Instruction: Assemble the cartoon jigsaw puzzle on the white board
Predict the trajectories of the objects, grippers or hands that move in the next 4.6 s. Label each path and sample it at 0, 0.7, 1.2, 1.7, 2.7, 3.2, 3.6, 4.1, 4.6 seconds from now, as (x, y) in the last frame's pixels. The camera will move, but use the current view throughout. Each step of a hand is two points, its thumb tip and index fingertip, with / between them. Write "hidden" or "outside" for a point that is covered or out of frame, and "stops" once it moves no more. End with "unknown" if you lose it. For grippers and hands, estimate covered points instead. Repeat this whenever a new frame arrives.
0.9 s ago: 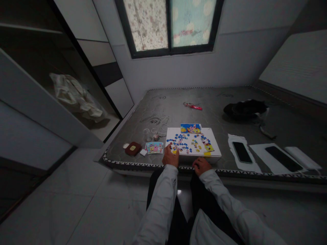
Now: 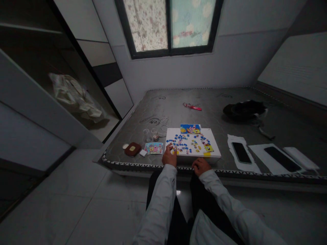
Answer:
left hand: (176, 150)/(172, 144) (175, 149)/(172, 145) (172, 148)/(172, 146) (172, 147)/(171, 145) (169, 147)/(170, 147) (172, 147)/(172, 147) (173, 148)/(172, 145) stops

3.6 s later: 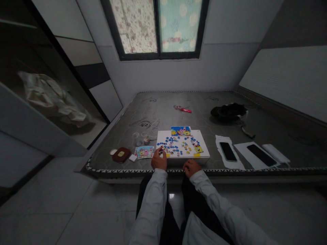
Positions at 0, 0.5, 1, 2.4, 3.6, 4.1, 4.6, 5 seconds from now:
reddish jigsaw piece: (161, 150) (161, 150) (163, 151) (158, 151) (162, 153) (162, 153) (177, 153) (178, 153)
left hand: (163, 151)/(163, 148) (163, 152)/(163, 148) (165, 153)/(164, 149) (158, 150)/(159, 149) (164, 152)/(164, 152) (164, 152)/(164, 151) (177, 157)/(176, 150) (179, 158)/(178, 150)

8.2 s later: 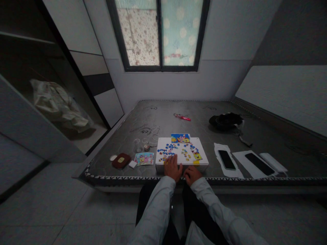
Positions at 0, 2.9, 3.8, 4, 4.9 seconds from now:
left hand: (180, 164)/(177, 155) (161, 232)/(183, 242) (182, 184)/(183, 191) (183, 184)/(183, 192) (181, 184)/(181, 194)

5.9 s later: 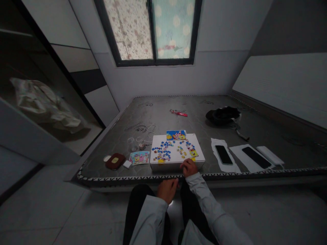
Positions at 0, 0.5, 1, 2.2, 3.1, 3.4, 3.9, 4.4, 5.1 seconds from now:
blue jigsaw piece: hidden hidden hidden hidden (162, 147) (163, 144) (178, 154) stops
left hand: (177, 179)/(179, 188) (180, 176)/(181, 184) (176, 174)/(178, 181) (178, 174)/(180, 181) (172, 173)/(175, 180) stops
right hand: (186, 167)/(181, 168) (187, 156)/(183, 155) (180, 149)/(182, 149) (176, 150)/(174, 148) (162, 148)/(163, 146) (163, 146)/(162, 144) (179, 154)/(178, 153) (160, 154)/(162, 152) (161, 150)/(161, 149)

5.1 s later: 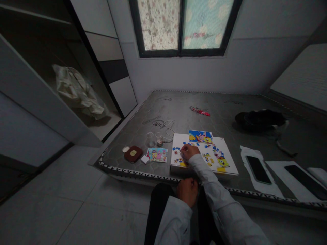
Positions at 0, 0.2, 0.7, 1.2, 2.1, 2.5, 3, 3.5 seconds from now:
yellowish jigsaw piece: (184, 149) (198, 149) (206, 158) (207, 159) (195, 155) (179, 160) (180, 161) (182, 160)
left hand: (195, 181)/(196, 187) (195, 179)/(198, 187) (197, 180)/(199, 187) (199, 180)/(201, 188) (198, 181)/(199, 187) (194, 191)/(194, 191) (195, 192)/(195, 191) (197, 187)/(197, 190)
right hand: (183, 151)/(183, 151) (197, 150)/(197, 148) (208, 159)/(207, 158) (209, 160)/(209, 159) (196, 158)/(197, 155) (181, 163)/(180, 160) (181, 164)/(181, 160) (199, 154)/(200, 152)

